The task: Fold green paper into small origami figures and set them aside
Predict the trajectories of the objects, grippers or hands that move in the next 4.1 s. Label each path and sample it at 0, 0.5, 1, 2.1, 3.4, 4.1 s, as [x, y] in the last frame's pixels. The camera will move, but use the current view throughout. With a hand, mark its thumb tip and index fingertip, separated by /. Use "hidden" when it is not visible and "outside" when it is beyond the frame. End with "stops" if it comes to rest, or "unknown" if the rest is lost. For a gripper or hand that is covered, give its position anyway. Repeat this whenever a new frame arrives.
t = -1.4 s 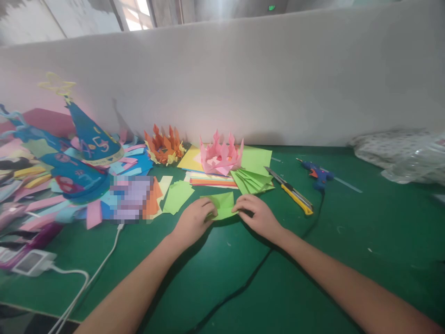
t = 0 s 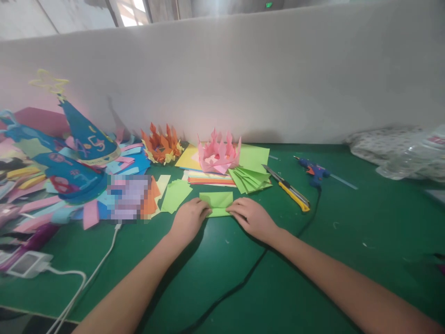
left hand: [210, 209]/[208, 213] [209, 208]/[208, 212] [209, 208]/[207, 211] [206, 207]/[209, 214] [204, 216]/[222, 215] [183, 220]/[202, 224]
right hand: [232, 212]/[226, 213] [231, 215]/[226, 213] [230, 217]/[226, 214] [230, 216]/[226, 212] [234, 219]/[228, 214] [239, 223]/[227, 218]

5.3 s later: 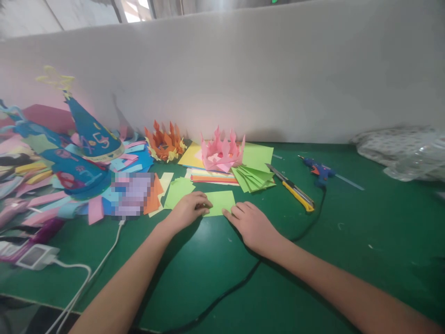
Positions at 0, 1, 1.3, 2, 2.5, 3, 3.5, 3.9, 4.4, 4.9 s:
left hand: [209, 209]/[213, 208] [207, 207]/[216, 209] [206, 210]/[221, 214] [218, 212]/[216, 216] stops
right hand: [236, 222]/[223, 213] [246, 215]/[235, 217] [239, 203]/[229, 199] [221, 203]/[219, 203] [222, 208]/[219, 208] [228, 208]/[219, 207] [229, 209]/[219, 209] [231, 209]/[219, 209] [229, 208]/[223, 206] [225, 209]/[219, 203]

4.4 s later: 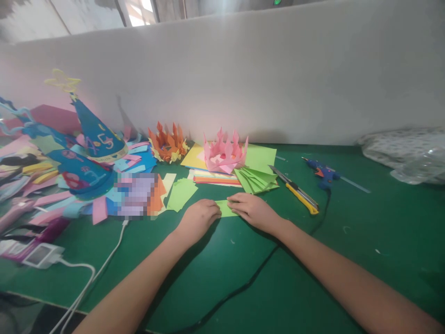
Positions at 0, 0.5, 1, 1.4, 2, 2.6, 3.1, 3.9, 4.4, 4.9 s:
small green paper sheet: [224, 208] [224, 209] [222, 206] [211, 207] [226, 210] [228, 218] [226, 211] [227, 219] [227, 222] [228, 224]
left hand: [221, 214]/[221, 219] [222, 214]/[221, 216] [217, 221]/[222, 215] [219, 224]/[222, 210] [224, 217]/[225, 218] [220, 214]/[222, 194] [227, 205]/[226, 200] [227, 204]/[221, 215] [227, 207]/[223, 216] [229, 208]/[227, 210]
right hand: [232, 209]/[225, 208] [228, 210]/[222, 204] [233, 207]/[228, 205] [222, 207]/[210, 206] [226, 205]/[219, 199] [229, 216]/[223, 203] [227, 206]/[227, 200] [226, 200]/[233, 208] stops

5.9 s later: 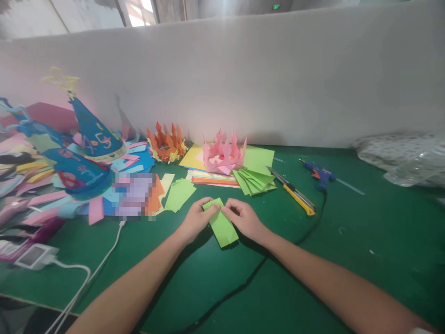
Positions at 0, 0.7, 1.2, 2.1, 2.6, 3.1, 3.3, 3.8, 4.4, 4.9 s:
small green paper sheet: [221, 224] [205, 203] [218, 216] [221, 208] [221, 205] [220, 208] [221, 208] [221, 211] [220, 208] [223, 201]
left hand: [221, 205]/[216, 209] [203, 188]/[201, 189] [218, 203]/[212, 194] [222, 214]/[228, 200] [222, 211]/[223, 203] [220, 206]/[213, 194] [221, 207]/[216, 196] [222, 204]/[217, 204] [221, 206]/[218, 208] [220, 209]/[223, 211]
right hand: [221, 207]/[230, 215] [228, 207]/[229, 211] [221, 221]/[213, 221] [223, 211]/[227, 217] [222, 209]/[232, 209] [225, 203]/[226, 204] [225, 203]/[229, 208] [225, 204]/[228, 210] [225, 205]/[230, 202] [228, 204]/[230, 200]

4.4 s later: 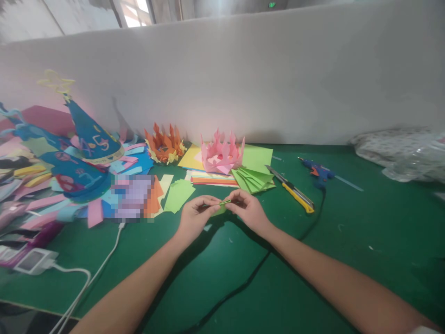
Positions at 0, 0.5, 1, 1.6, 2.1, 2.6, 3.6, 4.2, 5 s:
small green paper sheet: [220, 208] [222, 201] [220, 202] [220, 203] [225, 203] [218, 210] [224, 213] [221, 222] [218, 207]
left hand: [220, 206]/[217, 208] [219, 209]/[222, 211] [223, 216]/[228, 215] [224, 219]/[229, 222] [220, 212]/[225, 213] [217, 202]/[215, 203] [222, 205]/[217, 210] [219, 204]/[216, 209] [216, 199]/[215, 197]
right hand: [225, 205]/[230, 201] [227, 204]/[229, 200] [229, 205]/[227, 197] [228, 204]/[226, 199] [228, 202]/[227, 201] [226, 202]/[227, 205] [225, 202]/[228, 209] [223, 208]/[227, 215] [231, 206]/[228, 209]

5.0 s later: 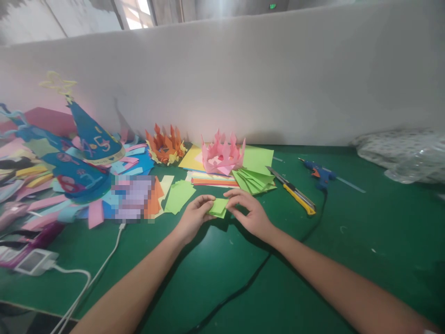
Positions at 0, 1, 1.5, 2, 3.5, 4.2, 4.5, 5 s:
small green paper sheet: [218, 208] [224, 208] [224, 207] [223, 207] [223, 209] [224, 213] [225, 215] [224, 217]
left hand: [217, 200]/[215, 198] [220, 216]/[224, 216] [220, 212]/[221, 218] [219, 210]/[219, 212] [215, 207]/[214, 213] [215, 209]/[221, 213] [215, 212]/[222, 216] [215, 220]/[224, 213]
right hand: [231, 207]/[228, 210] [233, 213]/[227, 214] [231, 213]/[233, 218] [230, 210]/[236, 216] [232, 208]/[233, 210] [236, 209]/[232, 212] [236, 210]/[231, 214] [234, 215]/[227, 213]

